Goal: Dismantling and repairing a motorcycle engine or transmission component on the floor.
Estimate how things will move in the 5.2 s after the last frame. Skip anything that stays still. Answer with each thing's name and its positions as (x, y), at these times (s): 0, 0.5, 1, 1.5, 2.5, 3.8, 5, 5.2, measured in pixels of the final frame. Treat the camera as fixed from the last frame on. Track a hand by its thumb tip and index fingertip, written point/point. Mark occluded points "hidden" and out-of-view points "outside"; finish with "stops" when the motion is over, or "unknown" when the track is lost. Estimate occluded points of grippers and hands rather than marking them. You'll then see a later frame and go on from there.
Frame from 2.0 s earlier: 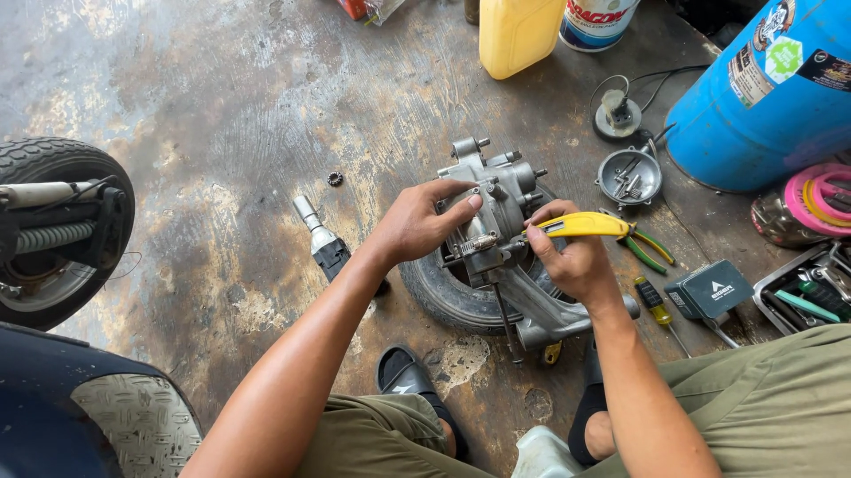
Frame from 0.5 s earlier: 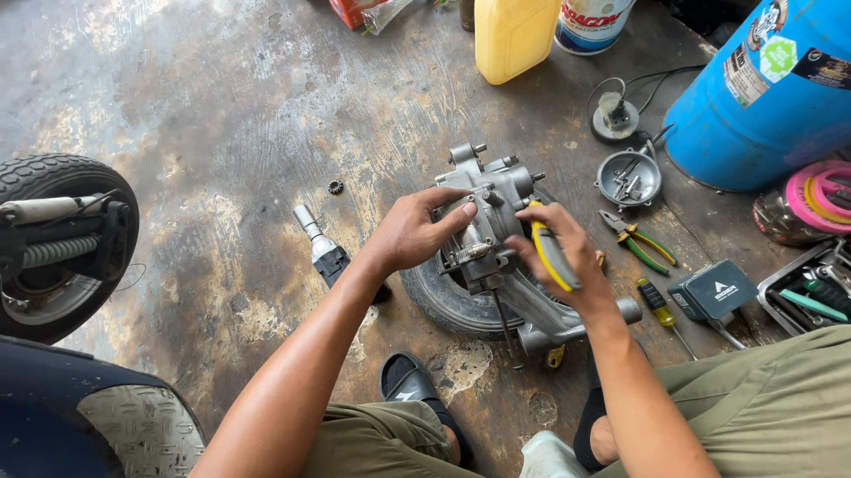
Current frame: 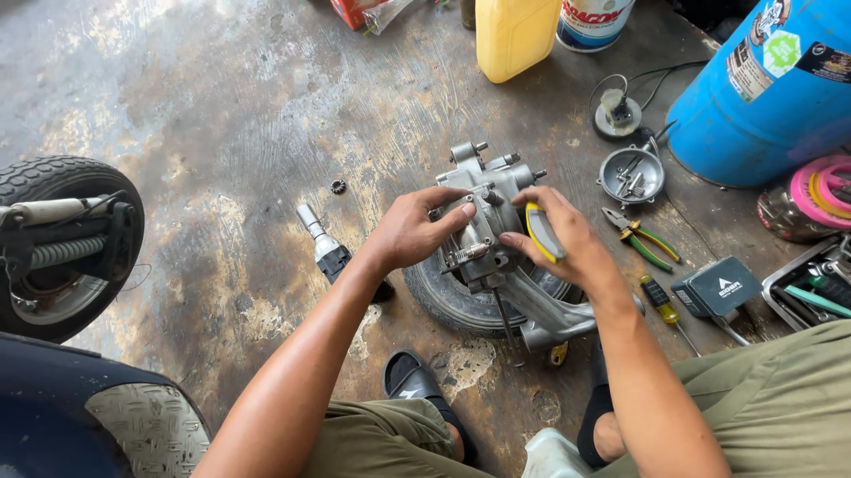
yellow utility knife: (543, 232) (518, 229) (577, 219) (571, 219) (560, 245) (531, 272) (549, 255) (559, 239)
right hand: (504, 239)/(516, 200) (493, 246)/(502, 191) (541, 214)/(527, 190) (526, 233)/(525, 216) (519, 242)/(513, 229) (501, 253)/(502, 238) (511, 244)/(507, 238) (522, 236)/(512, 234)

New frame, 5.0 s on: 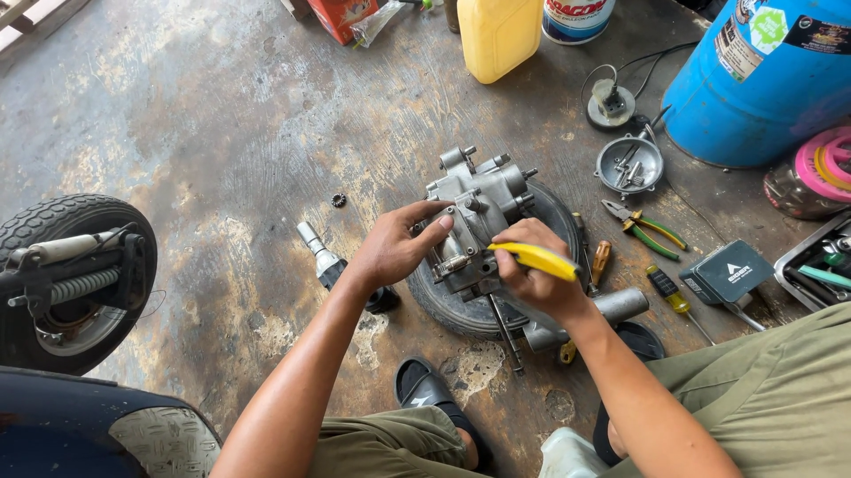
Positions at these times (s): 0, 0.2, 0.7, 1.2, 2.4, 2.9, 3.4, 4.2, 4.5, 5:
yellow utility knife: (536, 258) (546, 240) (543, 238) (542, 244) (538, 250) (538, 263) (540, 257) (544, 253) (543, 256) (559, 237)
right hand: (497, 250)/(494, 244) (508, 240)/(499, 239) (508, 235)/(497, 233) (505, 240)/(498, 236) (501, 242)/(499, 238) (499, 248)/(498, 241) (500, 245)/(499, 241) (505, 243)/(501, 243) (503, 245)/(501, 243) (530, 218)/(527, 194)

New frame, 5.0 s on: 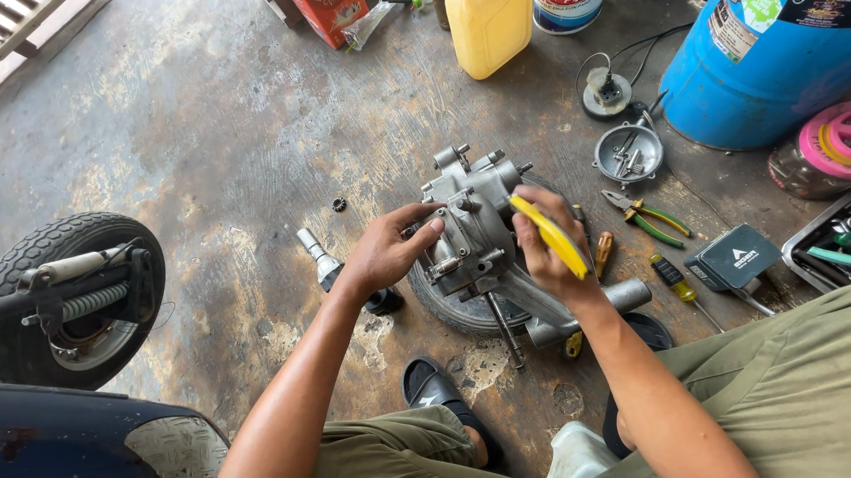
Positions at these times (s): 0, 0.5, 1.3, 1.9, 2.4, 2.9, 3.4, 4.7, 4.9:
yellow utility knife: (551, 234) (513, 240) (525, 230) (535, 222) (536, 216) (533, 218) (528, 221) (562, 211) (554, 217)
right hand: (521, 216)/(516, 193) (481, 257)/(491, 213) (503, 232)/(495, 195) (499, 234)/(490, 224) (504, 237)/(494, 227) (502, 240)/(493, 230) (497, 243)/(488, 232) (513, 214)/(517, 206) (507, 216)/(512, 205)

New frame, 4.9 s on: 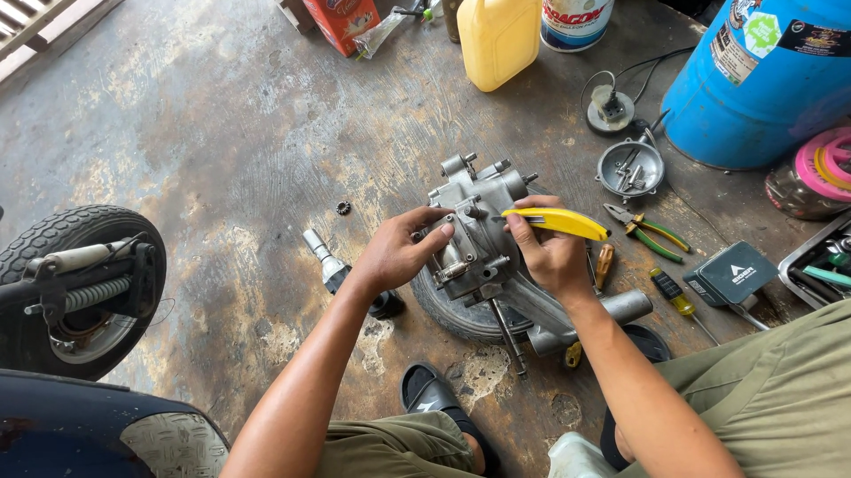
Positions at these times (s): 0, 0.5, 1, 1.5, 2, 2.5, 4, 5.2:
yellow utility knife: (558, 220) (540, 237) (538, 240) (535, 235) (529, 240) (529, 240) (487, 280) (545, 245)
grey metal scooter engine casing: (481, 236) (468, 241) (467, 243) (466, 244) (464, 247) (462, 249) (451, 253) (461, 250)
left hand: (450, 230)/(448, 216) (453, 214)/(456, 238) (457, 234)/(447, 242) (422, 203)/(436, 210) (446, 231)/(433, 251) (439, 209)/(432, 216) (411, 186)/(437, 212) (451, 232)/(437, 244)
right hand: (513, 218)/(518, 207) (503, 229)/(507, 215) (500, 231)/(503, 223) (496, 229)/(499, 220) (488, 236)/(491, 226) (489, 235)/(494, 224) (452, 264)/(461, 252) (512, 229)/(511, 228)

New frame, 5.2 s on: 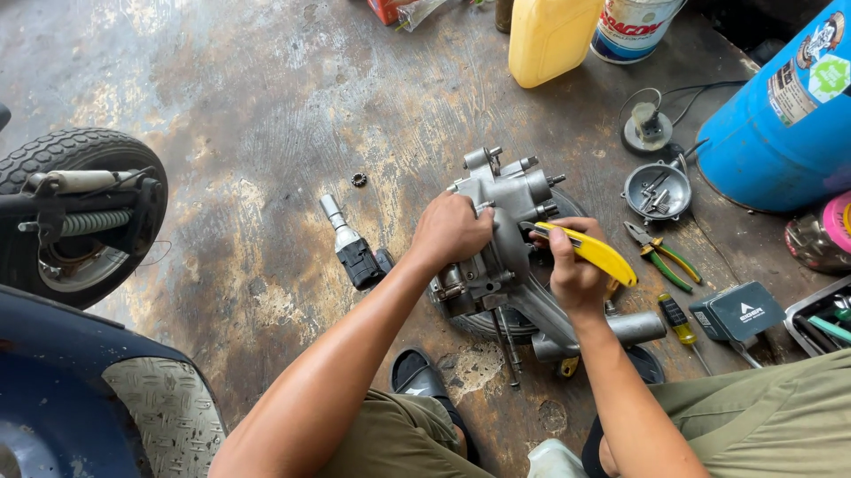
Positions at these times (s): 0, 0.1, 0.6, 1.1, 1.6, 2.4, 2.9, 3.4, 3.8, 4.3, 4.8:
yellow utility knife: (589, 248) (583, 246) (554, 240) (570, 234) (557, 242) (559, 252) (554, 250) (552, 253) (553, 254) (565, 249) (556, 250)
left hand: (491, 219)/(471, 230) (487, 216)/(471, 231) (471, 230)/(469, 236) stops
right hand: (559, 226)/(555, 225) (547, 227)/(543, 225) (505, 244)/(511, 227) (513, 245)/(516, 237) (503, 237)/(511, 229) (505, 236)/(511, 232) (501, 240)/(510, 235) (500, 237)/(508, 233) (502, 238)/(510, 236) (512, 239)/(519, 230) (509, 232)/(515, 229)

